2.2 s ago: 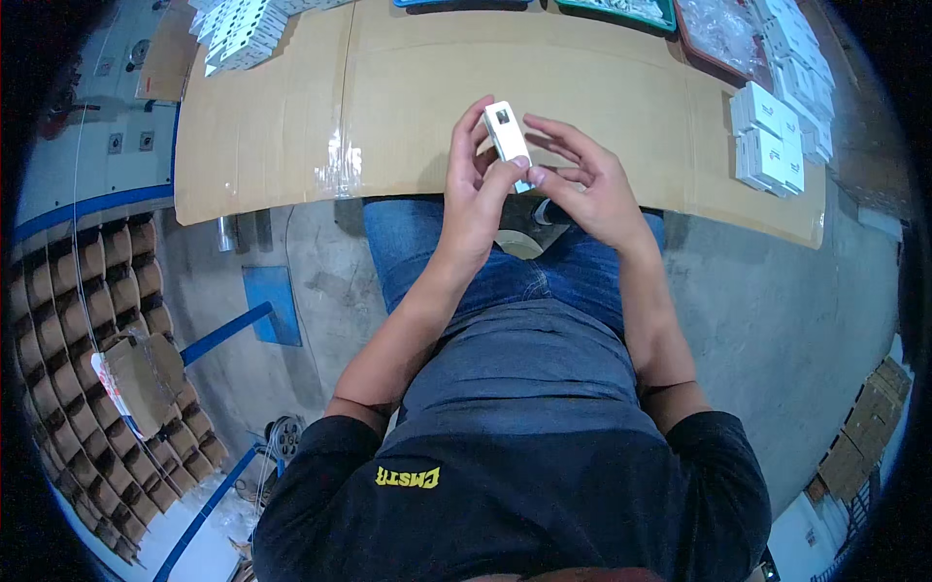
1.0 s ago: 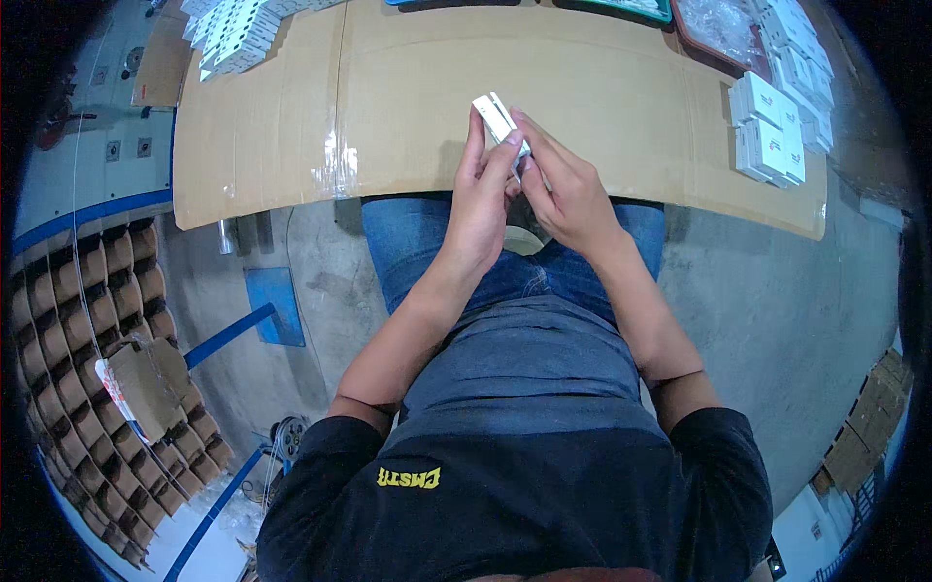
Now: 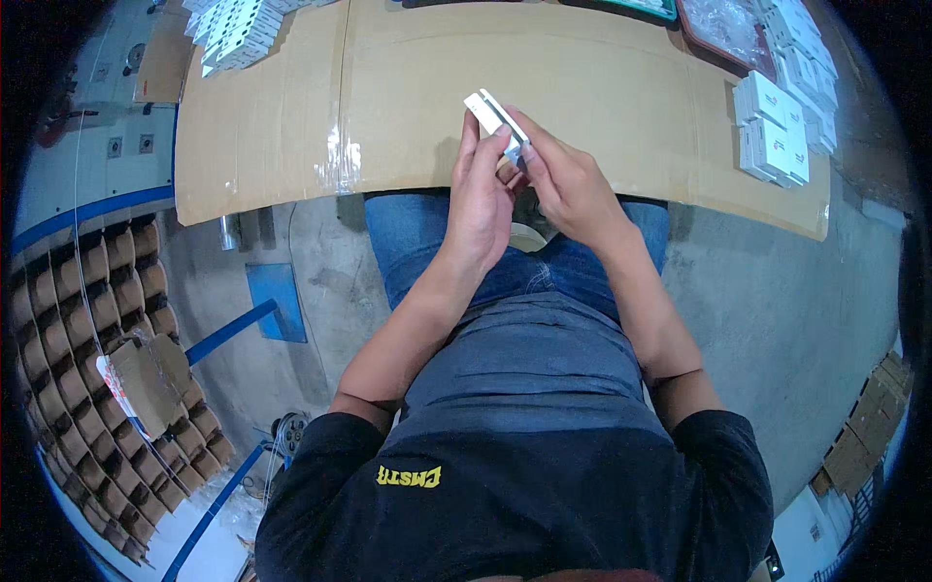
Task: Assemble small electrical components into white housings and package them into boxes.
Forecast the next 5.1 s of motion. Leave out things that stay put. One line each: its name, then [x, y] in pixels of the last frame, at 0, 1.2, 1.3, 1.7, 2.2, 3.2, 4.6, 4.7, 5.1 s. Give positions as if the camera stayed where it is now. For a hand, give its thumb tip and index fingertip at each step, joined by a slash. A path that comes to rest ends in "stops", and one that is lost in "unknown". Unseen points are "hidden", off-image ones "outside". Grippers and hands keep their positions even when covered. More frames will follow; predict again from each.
white square switch housing base: [492, 125] [523, 137] [519, 141] [527, 152] [505, 135] [499, 140] [496, 116] [500, 116] [495, 88]
white square cover plate: [505, 118] [508, 144] [537, 141] [538, 150] [524, 137] [523, 131] [581, 99] [581, 101] [605, 110]
left hand: [498, 131]/[482, 101] [547, 194]/[486, 93] [541, 191]/[486, 91] [521, 186]/[497, 100] [502, 136]/[500, 110] [491, 132]/[519, 126] [523, 137]/[452, 89] [531, 147]/[461, 90] [528, 118]/[462, 71]
right hand: [527, 155]/[513, 111] [557, 132]/[533, 123] [559, 130]/[535, 120] [532, 171]/[540, 111] [520, 187]/[514, 117] [537, 151]/[519, 114] [605, 131]/[621, 116] [594, 124]/[616, 101] [588, 132]/[601, 106]

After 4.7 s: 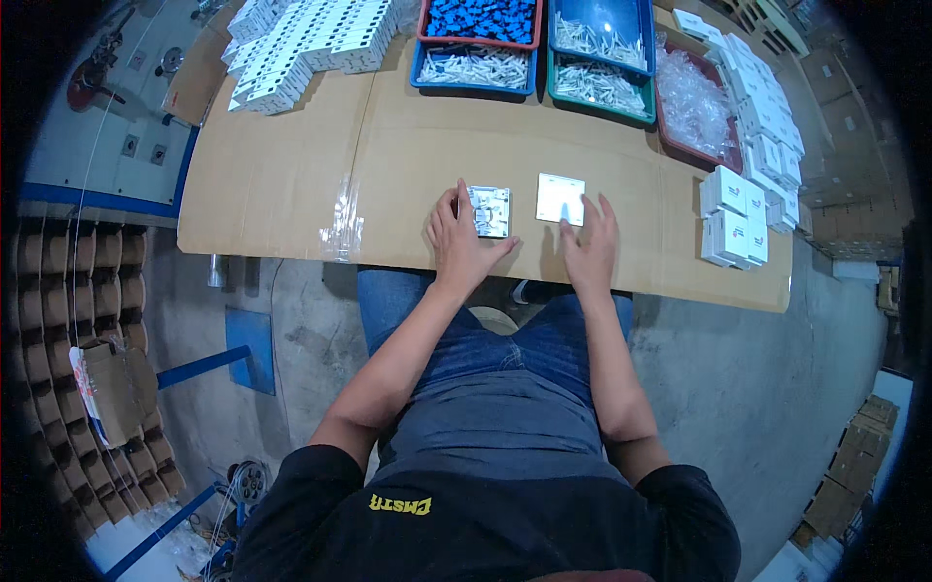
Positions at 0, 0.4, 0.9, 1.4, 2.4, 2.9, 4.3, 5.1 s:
white square switch housing base: [489, 211] [488, 184] stops
white square cover plate: [561, 199] [582, 207] stops
small clear plastic bag: hidden hidden hidden hidden [721, 52] [710, 103] [582, 109] [552, 151]
left hand: [512, 240]/[458, 182] [513, 213]/[461, 164] [503, 225]/[449, 168] [498, 234]/[449, 177] [502, 229]/[453, 172] [634, 180]/[632, 138] [593, 128]/[590, 123] [549, 131]/[550, 128]
right hand: [571, 221]/[592, 200] [564, 227]/[578, 204] [622, 193]/[631, 178] [700, 71]/[699, 67] [731, 52]/[728, 53] [745, 120]/[737, 104] [601, 142]/[602, 122] [563, 167]/[562, 142]

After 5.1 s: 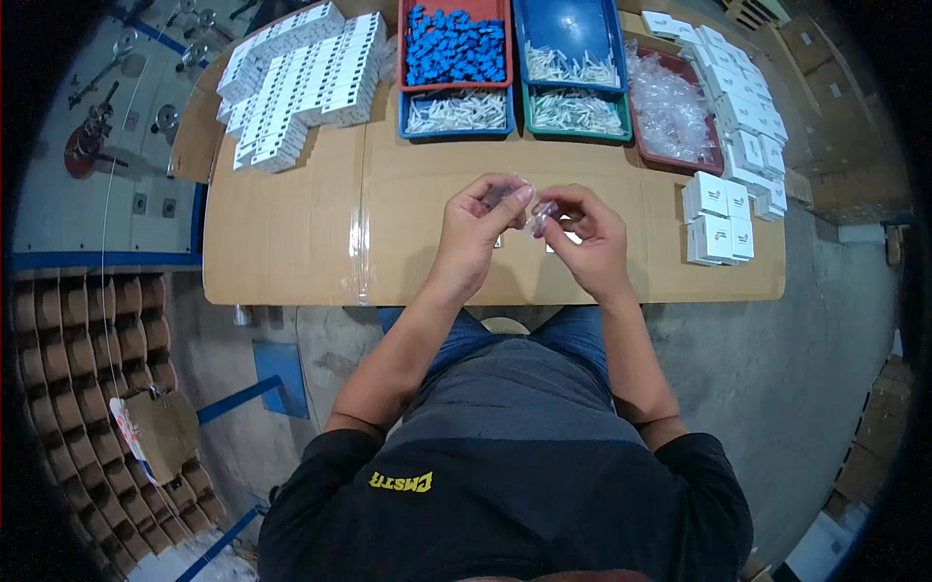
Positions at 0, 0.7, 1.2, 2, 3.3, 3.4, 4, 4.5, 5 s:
small clear plastic bag: [527, 208] [498, 227] [490, 255] [499, 250] [501, 256] [496, 260] [474, 270] [478, 264] [468, 244]
left hand: [522, 192]/[524, 185] [489, 210]/[480, 208] [498, 274]/[495, 231] [506, 267]/[495, 232] [508, 277]/[488, 235] [502, 277]/[488, 240] [483, 281]/[468, 246] [485, 273]/[471, 238] [481, 257]/[460, 220]
right hand: [537, 222]/[534, 201] [518, 234]/[512, 219] [506, 253]/[494, 243] [520, 230]/[515, 219] [513, 227]/[502, 228] [514, 186]/[509, 182] [494, 112]/[485, 110] [485, 113]/[485, 108] [495, 92]/[490, 90]

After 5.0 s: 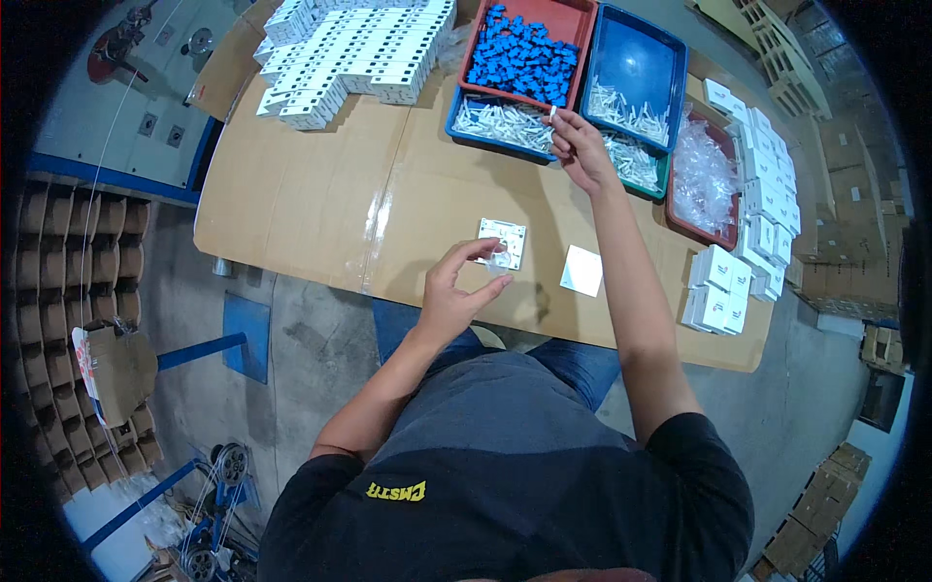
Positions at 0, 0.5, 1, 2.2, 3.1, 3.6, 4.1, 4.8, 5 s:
small clear plastic bag: [498, 263] [483, 241] [504, 255] [510, 256] [495, 275] [507, 271] [518, 247] stops
small white screw-like part: [552, 112] [539, 181] [514, 225] hidden [488, 285] [499, 283] [513, 263] [502, 263] [502, 261]
small white screw-like part: hidden hidden hidden hidden hidden [639, 159] [583, 204] [521, 241] hidden
left hand: [506, 280]/[496, 238] [464, 217]/[510, 221] [489, 231]/[523, 235] [496, 233]/[527, 234] [491, 255]/[509, 260] [505, 255]/[524, 257] [502, 225]/[535, 234] stops
right hand: [555, 117]/[549, 112] [552, 183]/[551, 171] [528, 221]/[524, 213] [535, 207]/[504, 244] [620, 166]/[620, 166] [647, 157]/[643, 150] [593, 206]/[592, 197] [533, 239]/[525, 234] [538, 224]/[527, 217]

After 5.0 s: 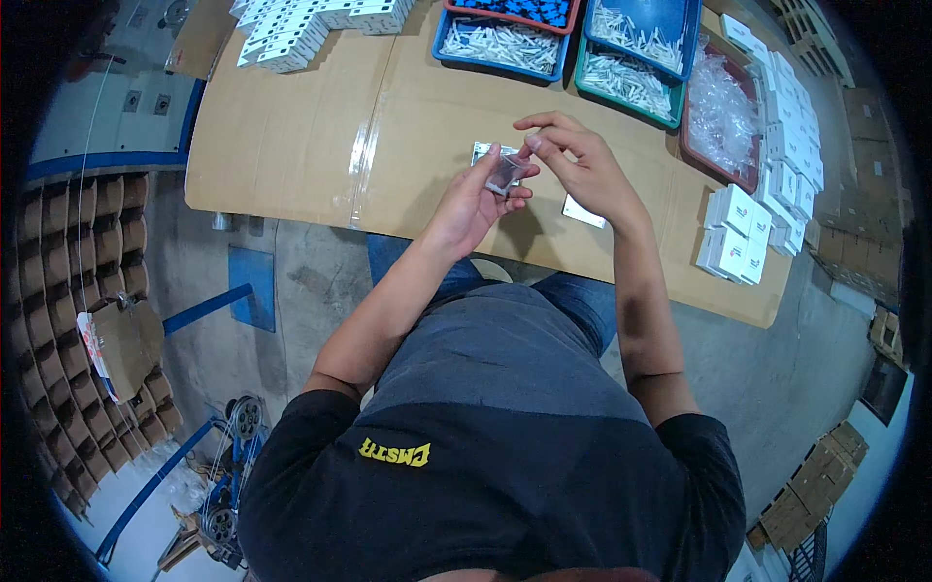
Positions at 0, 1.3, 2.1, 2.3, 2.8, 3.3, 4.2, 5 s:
small clear plastic bag: [505, 175] [510, 184] [493, 184] [493, 188] [493, 184] [499, 181] [525, 167] [510, 180]
small white screw-like part: hidden hidden hidden hidden hidden [671, 46] [534, 152] hidden
left hand: [491, 147]/[524, 158] [491, 160]/[531, 175] [485, 162]/[516, 176] [484, 167]/[512, 180] [483, 163]/[516, 175] [494, 161]/[523, 170] [510, 143]/[550, 161] [503, 158]/[538, 174]
right hand: [533, 145]/[521, 139] [526, 175]/[525, 173] [661, 59]/[657, 54] [649, 54]/[645, 51] [642, 54]/[643, 52] [672, 41]/[669, 42] [545, 141]/[539, 136] [526, 95]/[520, 96]

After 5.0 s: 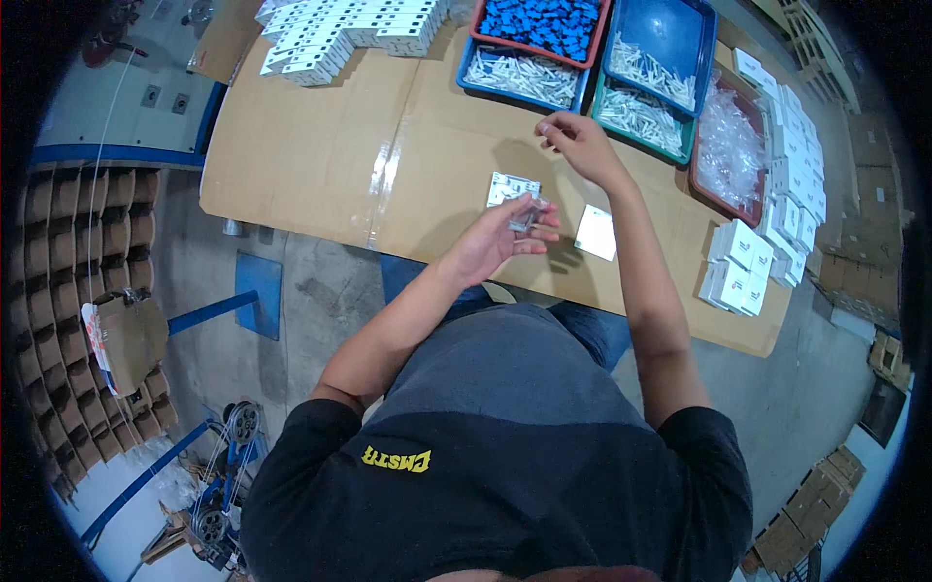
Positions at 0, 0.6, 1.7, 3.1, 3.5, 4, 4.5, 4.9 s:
small clear plastic bag: [526, 214] [484, 225] [501, 194] [520, 196] [522, 198] [524, 200] [534, 227] [528, 215]
left hand: [521, 192]/[553, 208] [479, 205]/[513, 213] [487, 171]/[532, 182] [498, 174]/[542, 179] [502, 172]/[545, 180] [498, 171]/[529, 167] [523, 194]/[553, 203] [508, 176]/[551, 210]
right hand: [544, 129]/[538, 129] [531, 77]/[522, 70] [556, 128]/[554, 116] [530, 166]/[530, 162] [521, 181]/[515, 175] [544, 201]/[551, 188] [553, 223]/[550, 213] [549, 210]/[557, 201]

